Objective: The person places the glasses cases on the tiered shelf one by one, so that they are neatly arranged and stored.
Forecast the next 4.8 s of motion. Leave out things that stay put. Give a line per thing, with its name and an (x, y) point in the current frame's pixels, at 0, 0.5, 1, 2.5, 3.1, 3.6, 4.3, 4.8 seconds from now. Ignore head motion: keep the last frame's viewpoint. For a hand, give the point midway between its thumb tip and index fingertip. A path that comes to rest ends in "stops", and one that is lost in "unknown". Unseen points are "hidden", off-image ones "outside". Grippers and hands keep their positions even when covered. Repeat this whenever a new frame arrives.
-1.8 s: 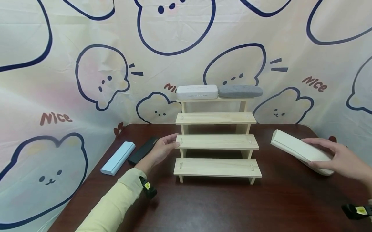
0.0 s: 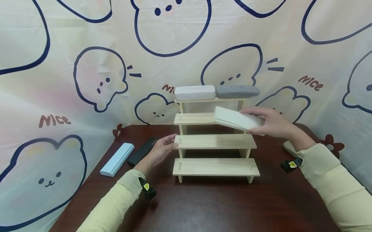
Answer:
flat white glasses case: (238, 120) (224, 115) (211, 113) (196, 116) stops
right hand: (240, 122) (225, 116) (212, 114) (194, 116) (193, 115) (193, 115) (194, 114) (203, 111)

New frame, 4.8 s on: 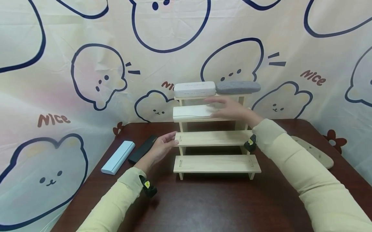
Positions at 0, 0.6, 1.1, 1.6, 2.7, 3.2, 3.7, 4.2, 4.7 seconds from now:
right hand: (203, 108) (234, 112) (256, 119) (278, 126) (296, 136) (302, 141) (305, 146) (305, 149) (305, 150)

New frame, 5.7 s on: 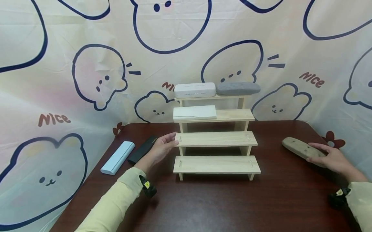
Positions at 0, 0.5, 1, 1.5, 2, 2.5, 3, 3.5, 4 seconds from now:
tan patterned glasses case: (306, 151) (303, 146) (299, 137) (292, 131) (288, 121) (274, 114) (263, 108) (254, 107) (247, 107)
right hand: (304, 150) (302, 145) (299, 137) (293, 130) (288, 121) (275, 113) (264, 108) (255, 107) (248, 107)

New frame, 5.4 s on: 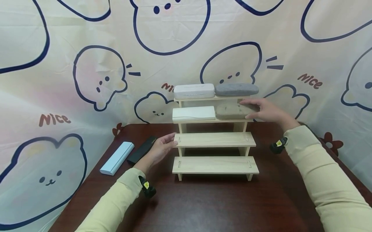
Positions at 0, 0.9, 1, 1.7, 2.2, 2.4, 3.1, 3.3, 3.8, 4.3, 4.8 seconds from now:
left hand: (173, 138) (174, 138) (173, 138) (174, 137) (174, 137) (174, 137) (172, 137) (169, 138) (159, 143) (144, 147) (132, 152)
right hand: (239, 110) (238, 110) (238, 110) (242, 109) (251, 107) (256, 108) (265, 117) (264, 120) (258, 132) (252, 136) (249, 137)

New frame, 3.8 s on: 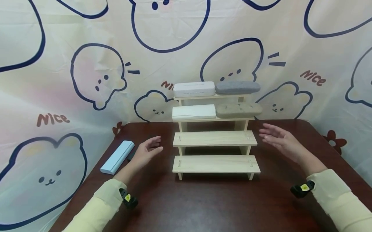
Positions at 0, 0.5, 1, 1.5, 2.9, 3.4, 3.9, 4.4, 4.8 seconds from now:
left hand: (159, 142) (143, 146) (132, 151) (121, 154) (111, 161) (110, 163) (109, 163) (107, 163) (105, 162)
right hand: (260, 131) (253, 135) (251, 136) stops

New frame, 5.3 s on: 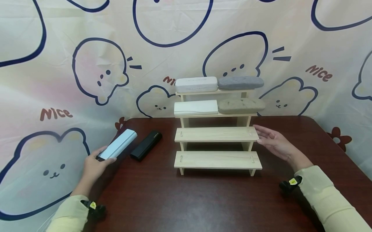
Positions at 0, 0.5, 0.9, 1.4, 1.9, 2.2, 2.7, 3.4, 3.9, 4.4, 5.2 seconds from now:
light blue glasses case: (117, 146) (123, 144) (130, 143) (141, 141) (155, 139) (162, 137) (179, 134) (202, 132) (218, 131) (231, 131) (238, 131)
left hand: (106, 152) (110, 150) (116, 149) (125, 147) (139, 143) (147, 140) (163, 137) (185, 135) (201, 131) (214, 131) (222, 130)

